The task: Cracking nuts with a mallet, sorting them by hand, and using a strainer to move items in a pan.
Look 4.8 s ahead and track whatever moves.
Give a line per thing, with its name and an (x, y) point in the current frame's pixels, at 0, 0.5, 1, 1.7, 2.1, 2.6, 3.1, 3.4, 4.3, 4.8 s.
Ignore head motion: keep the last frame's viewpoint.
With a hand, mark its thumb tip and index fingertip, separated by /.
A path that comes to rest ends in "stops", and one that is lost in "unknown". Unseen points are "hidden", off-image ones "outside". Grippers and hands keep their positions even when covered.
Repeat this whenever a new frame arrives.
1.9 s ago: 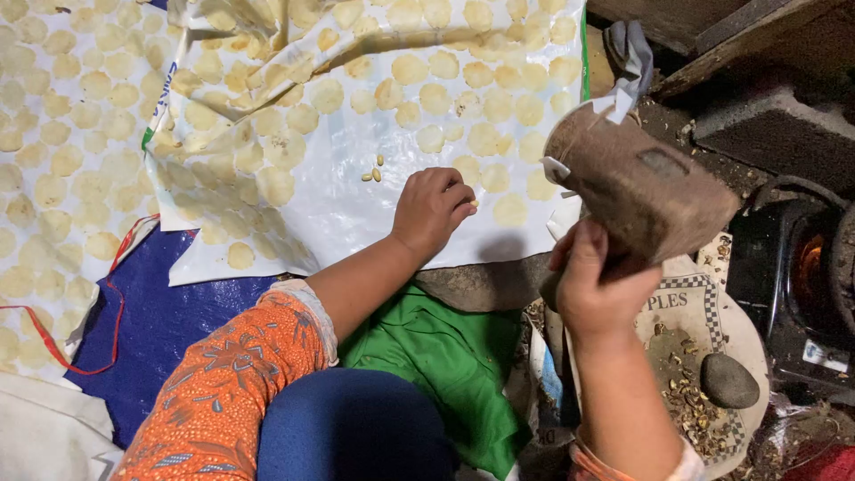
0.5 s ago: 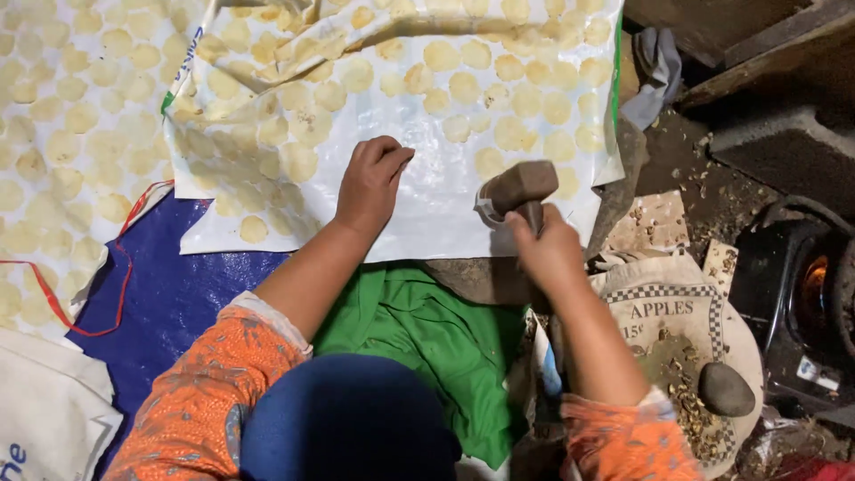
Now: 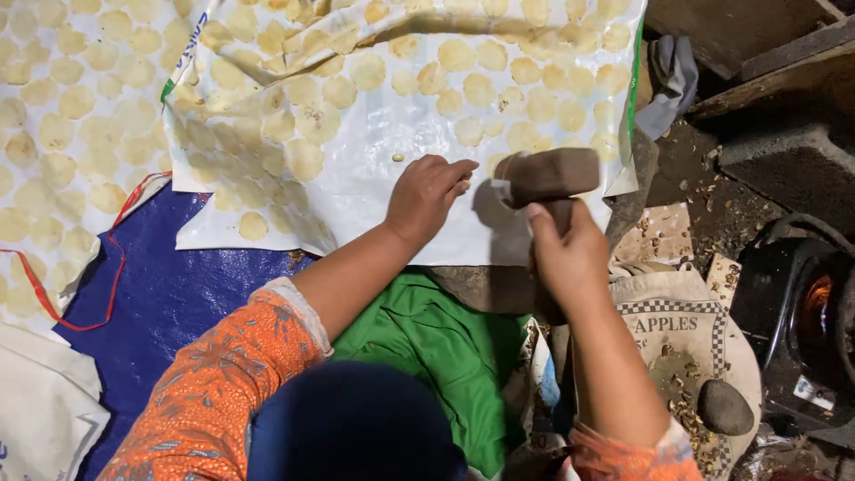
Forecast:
mallet with brown handle: (548, 190) (495, 188) (498, 187) (499, 162) (492, 169) (480, 204) stops
left hand: (470, 184)/(475, 167) (411, 159)/(409, 142) (433, 178)/(424, 172) (428, 160)/(430, 155) (426, 171)/(421, 135) (413, 169)/(410, 129) (288, 159)/(289, 100) (455, 331)/(503, 254) (454, 396)/(484, 342) (478, 410)/(503, 352)
right hand: (532, 214)/(553, 228) (481, 215)/(511, 207) (486, 211)/(507, 220) (481, 190)/(510, 200) (482, 195)/(508, 194) (524, 251)/(544, 230) (821, 403)/(811, 413) outside outside (825, 401)/(821, 390)

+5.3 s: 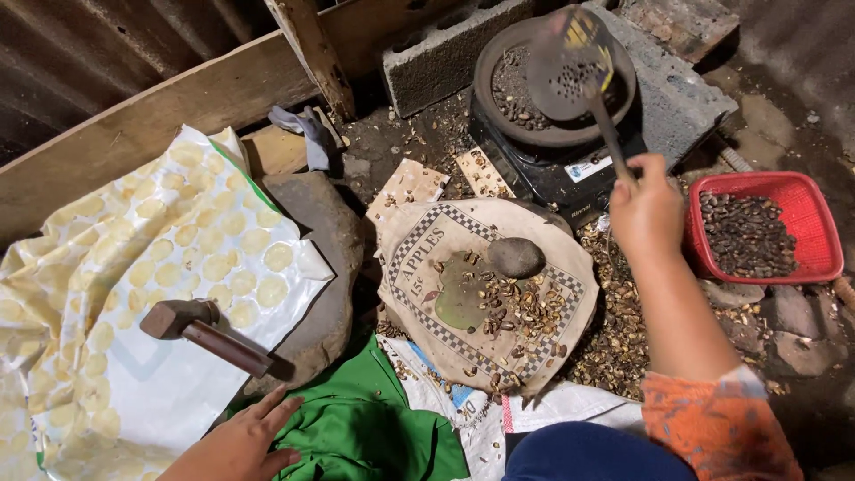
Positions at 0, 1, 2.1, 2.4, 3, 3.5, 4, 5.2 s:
round grey stone: (516, 257) (516, 257) (516, 257) (516, 257) (516, 257) (516, 257) (493, 244) (460, 258)
perforated metal spatula with wooden handle: (577, 75) (575, 87) (538, 94) (547, 83) (519, 104) stops
handful of roasted nuts: hidden hidden hidden hidden (462, 200) (413, 270) hidden hidden
left hand: (298, 459)/(297, 399) (298, 460)/(298, 400) (318, 454)/(328, 399) (394, 314)/(405, 281) (440, 182)/(464, 176) (406, 257)/(416, 254) (439, 276)/(438, 270) (428, 276)/(428, 261)
right hand: (626, 184)/(635, 162) (635, 200)/(644, 182) (606, 183)/(615, 174) (612, 177)/(623, 168) (642, 239)/(655, 214) (447, 280)/(442, 248) (490, 258)/(496, 228) (458, 263)/(472, 245)

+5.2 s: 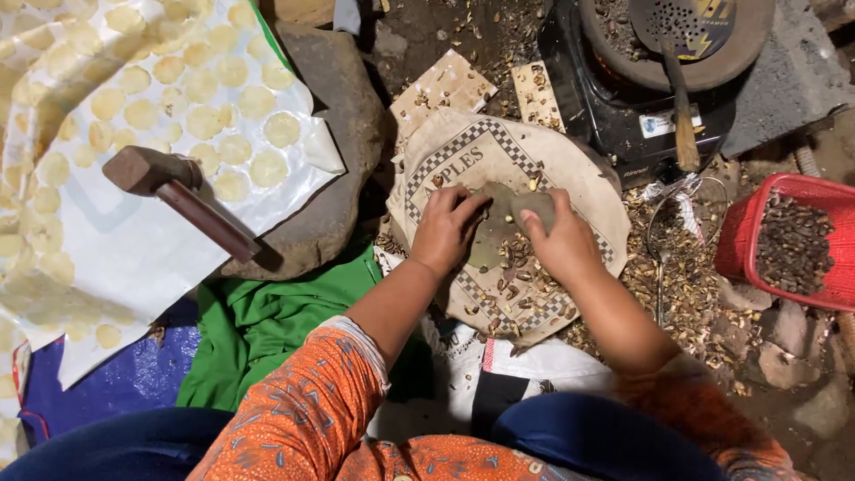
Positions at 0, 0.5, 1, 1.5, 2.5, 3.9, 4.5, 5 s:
round grey stone: (532, 211) (500, 218) (513, 200) (521, 219) (498, 217) (506, 223) (490, 198) (593, 215)
left hand: (480, 219)/(485, 202) (485, 220)/(486, 204) (487, 225)/(484, 210) (488, 224)/(490, 210) (477, 225)/(479, 208) (483, 251)/(457, 209) (502, 269)/(456, 204) (504, 267)/(458, 203)
right hand: (527, 215)/(544, 196) (503, 229)/(514, 198) (512, 206)/(528, 185) (522, 227)/(532, 200) (500, 235)/(504, 201) (504, 237)/(516, 207) (491, 205)/(505, 179) (570, 236)/(582, 198)

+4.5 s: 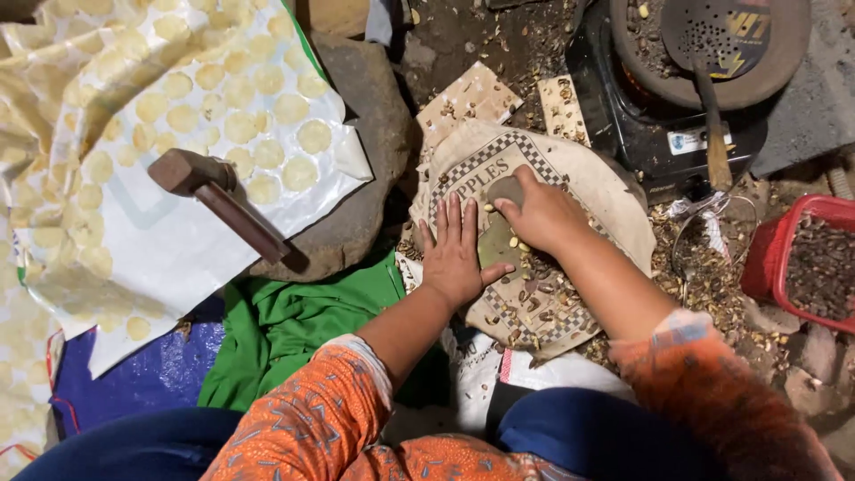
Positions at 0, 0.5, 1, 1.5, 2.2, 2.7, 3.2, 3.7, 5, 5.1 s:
mallet with brown handle: (211, 196) (211, 196) (211, 196) (211, 196) (211, 196) (211, 196) (211, 196) (170, 150) outside outside
round grey stone: (506, 194) (607, 217) (644, 252) (644, 252) (644, 252) (644, 252) hidden hidden hidden hidden
handful of roasted nuts: (508, 238) (508, 238) (508, 238) (508, 238) (490, 222) (471, 228) hidden hidden hidden hidden
left hand: (511, 266)/(470, 199) (513, 264)/(472, 198) (490, 251)/(452, 200) (469, 228)/(471, 221) (481, 199)/(500, 204) (471, 195)/(480, 208) (112, 156)/(130, 158) (163, 167)/(157, 165) (162, 180)/(149, 180) (161, 179)/(154, 180)
right hand: (505, 202)/(519, 178) (581, 237)/(595, 200) (553, 206)/(554, 202) (537, 240)/(542, 231) (533, 221)/(530, 207) (521, 244)/(520, 214) (277, 205)/(293, 170) (199, 172)/(225, 147) (6, 147)/(18, 134) (62, 159)/(71, 160)

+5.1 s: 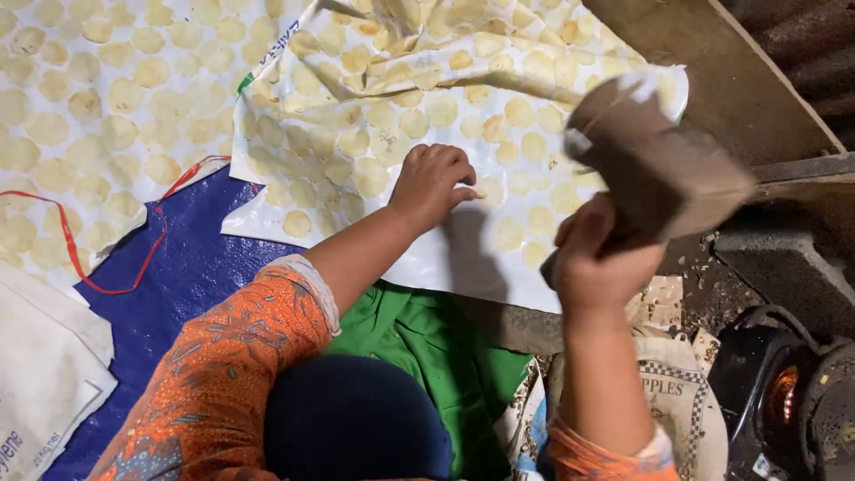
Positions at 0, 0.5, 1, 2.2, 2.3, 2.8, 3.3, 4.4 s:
mallet with brown handle: (648, 174) (541, 196) (504, 189) (540, 147) (577, 115) (497, 148) (525, 118) (441, 162)
left hand: (471, 191)/(466, 186) (458, 179)/(453, 158) (443, 178)/(444, 165) (435, 175)/(452, 161) (446, 171)/(466, 147) (431, 175)/(432, 163) (428, 163)/(434, 127) (377, 151)/(390, 119)
right hand: (587, 209)/(584, 212) (514, 220)/(542, 218) (492, 206)/(517, 208) (531, 165)/(541, 185) (570, 140)/(576, 163) (487, 176)/(512, 184) (526, 144)/(533, 157) (445, 186)/(473, 183)

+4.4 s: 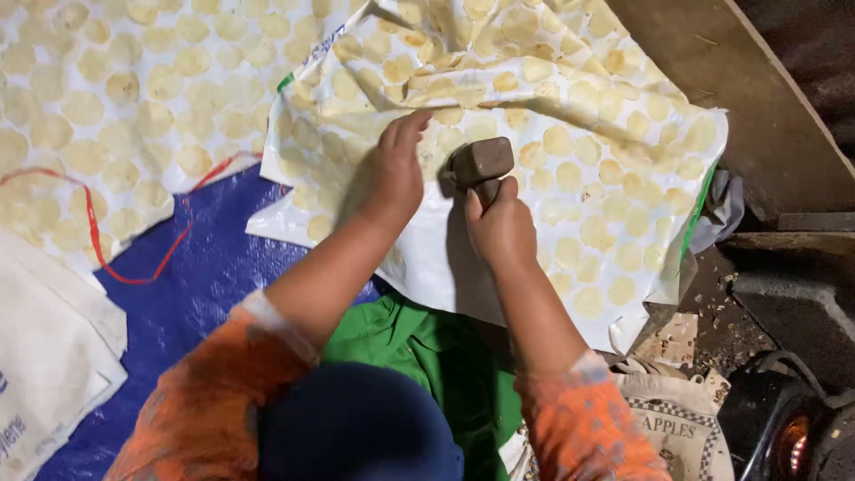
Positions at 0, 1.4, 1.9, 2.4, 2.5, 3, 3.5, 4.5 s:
mallet with brown handle: (482, 171) (646, 280) (694, 341) stops
perforated metal spatula with wooden handle: hidden outside outside outside outside outside outside (782, 438)
white plastic sheet with green edge and flattened chips: (488, 154) (514, 179) (614, 238) stops
left hand: (413, 150)/(431, 120) (445, 186)/(443, 126) unknown
right hand: (477, 193)/(504, 193) (586, 278)/(600, 283) outside outside outside outside outside outside/(714, 470)

